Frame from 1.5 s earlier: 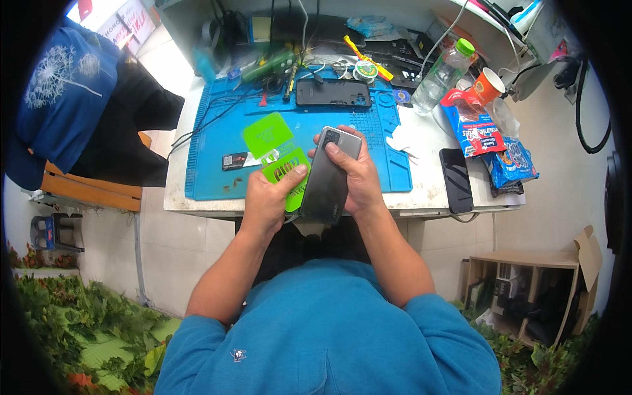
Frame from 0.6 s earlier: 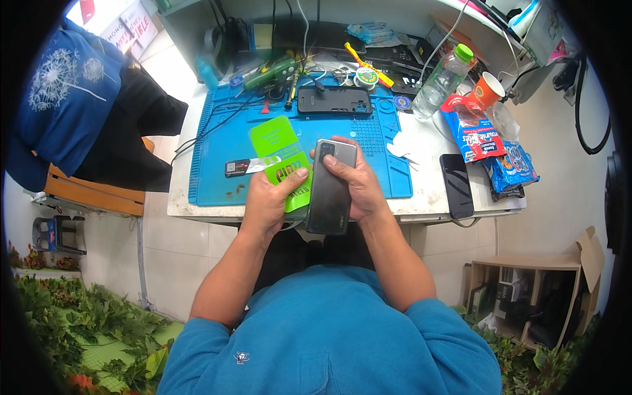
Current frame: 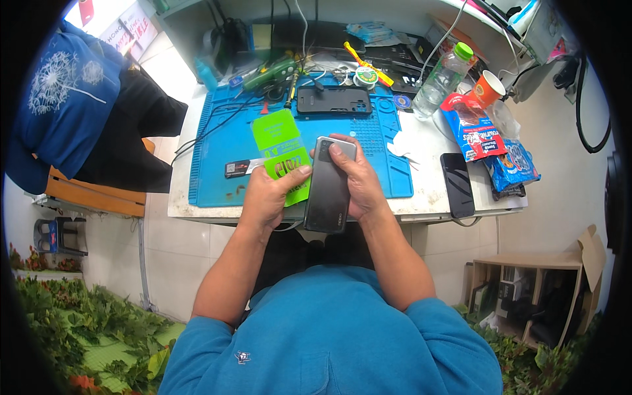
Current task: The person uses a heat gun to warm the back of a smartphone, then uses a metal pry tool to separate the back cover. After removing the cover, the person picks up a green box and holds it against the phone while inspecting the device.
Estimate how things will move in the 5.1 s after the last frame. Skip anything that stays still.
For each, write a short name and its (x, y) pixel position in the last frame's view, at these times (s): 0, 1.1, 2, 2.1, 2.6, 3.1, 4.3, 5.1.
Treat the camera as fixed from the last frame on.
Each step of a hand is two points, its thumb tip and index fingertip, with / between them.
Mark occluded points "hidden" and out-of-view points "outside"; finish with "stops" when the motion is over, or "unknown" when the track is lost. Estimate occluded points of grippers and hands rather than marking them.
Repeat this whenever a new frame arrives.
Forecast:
gray smartphone: (330, 185) (328, 183) (330, 185) (331, 183) (344, 175) (337, 177) (338, 181) (338, 185)
green screen protector sheet: (283, 156) (283, 144) (286, 132) (286, 131) (296, 116) (297, 119) (307, 124) (313, 118)
left hand: (308, 168)/(308, 158) (310, 161)/(310, 158) (307, 150)/(309, 154) (306, 148)/(309, 153) (316, 163)/(300, 120) (312, 146)/(314, 138) (318, 157)/(317, 141) (321, 154)/(320, 140)
right hand: (335, 144)/(332, 137) (336, 141)/(328, 135) (332, 141)/(325, 140) (332, 139)/(321, 142) (334, 125)/(312, 157) (336, 135)/(299, 173) (341, 165)/(314, 167) (344, 161)/(316, 176)

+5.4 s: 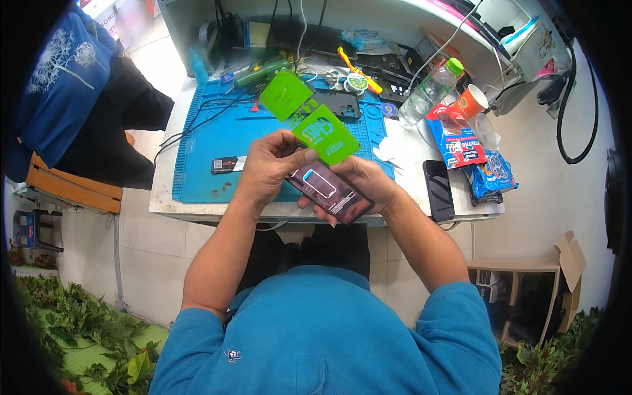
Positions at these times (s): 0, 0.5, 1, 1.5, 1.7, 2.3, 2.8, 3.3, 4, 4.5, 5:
gray smartphone: (326, 188) (325, 182) (323, 180) (324, 181) (325, 182) (322, 181) (323, 181) (324, 182) (324, 179) (314, 137) (317, 155)
green screen protector sheet: (309, 118) (314, 114) (311, 111) (315, 111) (317, 113) (314, 111) (316, 115) (317, 114) (317, 110) (268, 124) (259, 130)
left hand: (313, 154)/(309, 143) (274, 117)/(304, 136) (273, 115)/(303, 136) (278, 113)/(305, 133) (280, 114)/(306, 135) (278, 112)/(306, 134) (276, 113)/(308, 136) (279, 113)/(308, 135) (278, 112)/(310, 132) (271, 138)/(291, 127) (292, 144)/(285, 136)
right hand: (333, 164)/(303, 177) (349, 169)/(304, 178) (336, 157)/(302, 170) (339, 156)/(300, 166) (339, 159)/(301, 162) (338, 157)/(297, 165) (343, 163)/(300, 165) (344, 158)/(297, 164) (340, 158)/(299, 165) (310, 154)/(326, 122) (300, 168)/(329, 122)

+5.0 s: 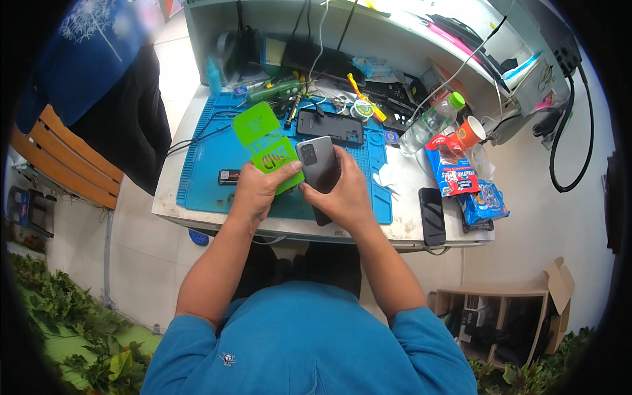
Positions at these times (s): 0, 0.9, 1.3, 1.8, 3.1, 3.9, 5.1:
gray smartphone: (321, 176) (334, 167) (341, 159) (330, 157) (357, 165) (360, 176) (353, 163)
green screen protector sheet: (269, 147) (283, 159) (296, 171) (296, 154) (338, 199) (341, 207) (331, 199)
black charging cable: (193, 140) (193, 140) (193, 140) (193, 140) (143, 147) (171, 172) (186, 175)
left hand: (299, 164)/(293, 156) (313, 179)/(310, 169) (326, 191)/(318, 176) (312, 181)/(300, 165) (124, 194)/(136, 207) (167, 165)/(173, 161) (199, 123)/(206, 121)
right hand: (304, 187)/(334, 146) (341, 148)/(330, 141) (384, 145)/(344, 129) (380, 149)/(351, 141) (361, 165)/(350, 142) (360, 176)/(354, 154) (355, 164)/(346, 141)

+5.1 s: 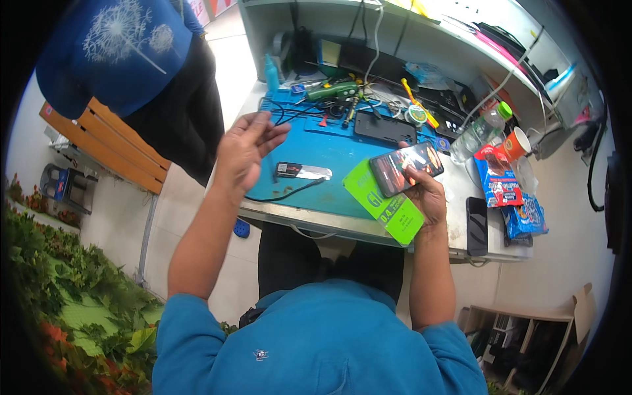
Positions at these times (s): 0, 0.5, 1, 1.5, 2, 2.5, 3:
gray smartphone: (407, 168) (413, 174) (405, 162) (402, 165) (399, 166) (404, 158) (384, 117)
green screen protector sheet: (383, 201) (390, 205) (382, 196) (393, 200) (391, 203) (388, 202) (375, 163)
black charging cable: (247, 163) (239, 158) (250, 150) (241, 154) (239, 155) (230, 152) (226, 155)
left hand: (261, 116)/(268, 115) (293, 187)/(302, 174) (346, 169)/(347, 158) (369, 181)/(363, 176) (364, 184)/(359, 179) (362, 181)/(357, 175) (344, 151)/(337, 144)
right hand: (409, 169)/(401, 146) (415, 175)/(407, 153) (425, 147)/(404, 136) (441, 148)/(404, 143) (442, 149)/(400, 141) (449, 149)/(404, 134) (438, 107)/(377, 96)

